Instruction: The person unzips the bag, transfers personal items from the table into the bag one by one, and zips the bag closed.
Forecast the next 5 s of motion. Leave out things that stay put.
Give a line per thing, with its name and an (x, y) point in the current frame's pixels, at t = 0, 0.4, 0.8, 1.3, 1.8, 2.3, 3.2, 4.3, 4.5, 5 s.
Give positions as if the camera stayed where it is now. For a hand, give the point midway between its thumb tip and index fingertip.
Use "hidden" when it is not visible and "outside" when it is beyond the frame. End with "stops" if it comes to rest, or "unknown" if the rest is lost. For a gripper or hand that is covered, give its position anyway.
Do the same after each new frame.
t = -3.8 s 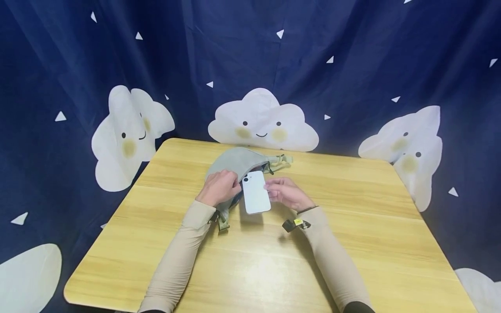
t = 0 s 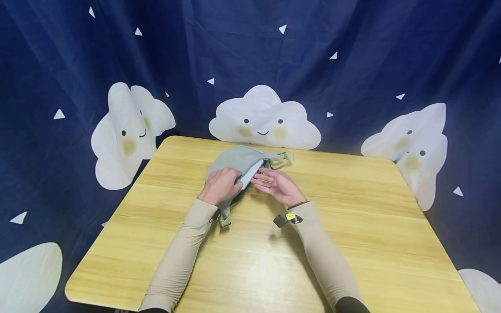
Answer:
left hand: (236, 184) (237, 183) (237, 184) (237, 185) (237, 185) (236, 185) (237, 183) (206, 190) (210, 191) (211, 188)
right hand: (260, 171) (258, 171) (258, 171) (256, 170) (252, 172) (249, 173) (255, 169) (280, 151) (278, 155) (285, 166)

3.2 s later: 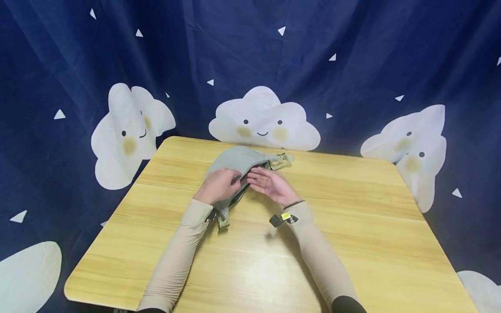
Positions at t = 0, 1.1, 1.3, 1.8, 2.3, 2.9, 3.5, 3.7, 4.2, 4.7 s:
gray-green waist bag: (236, 163) (233, 172) (233, 172) (234, 171) (244, 171) (264, 171) (275, 171) stops
left hand: (236, 184) (205, 191) (209, 191) (210, 189) (213, 180) (232, 165) (244, 158) (248, 148) (294, 188) (306, 199)
right hand: (254, 170) (279, 152) (277, 155) (284, 167) (299, 180) (314, 200) (324, 203) (321, 191) (318, 199) (317, 200)

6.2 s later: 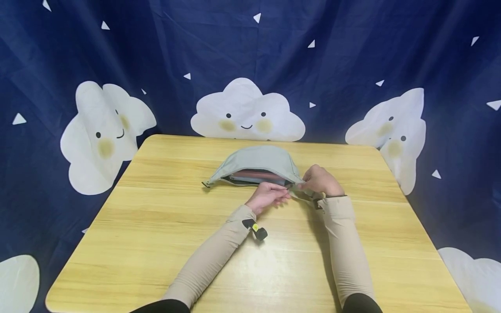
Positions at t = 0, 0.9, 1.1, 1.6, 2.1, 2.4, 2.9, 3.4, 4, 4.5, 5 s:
left hand: (287, 192) (280, 189) (279, 188) (274, 187) (274, 188) (273, 191) (271, 186) (267, 185) stops

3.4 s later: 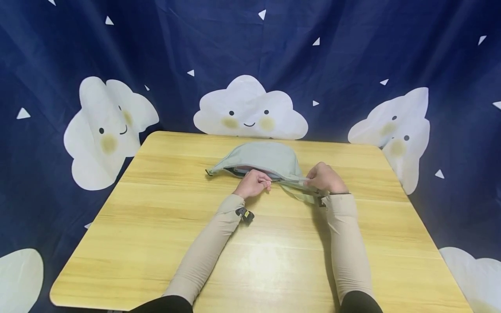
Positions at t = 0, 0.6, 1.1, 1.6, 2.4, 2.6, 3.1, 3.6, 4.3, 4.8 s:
left hand: (270, 183) (268, 183) (268, 182) (267, 182) (260, 180) (255, 179) stops

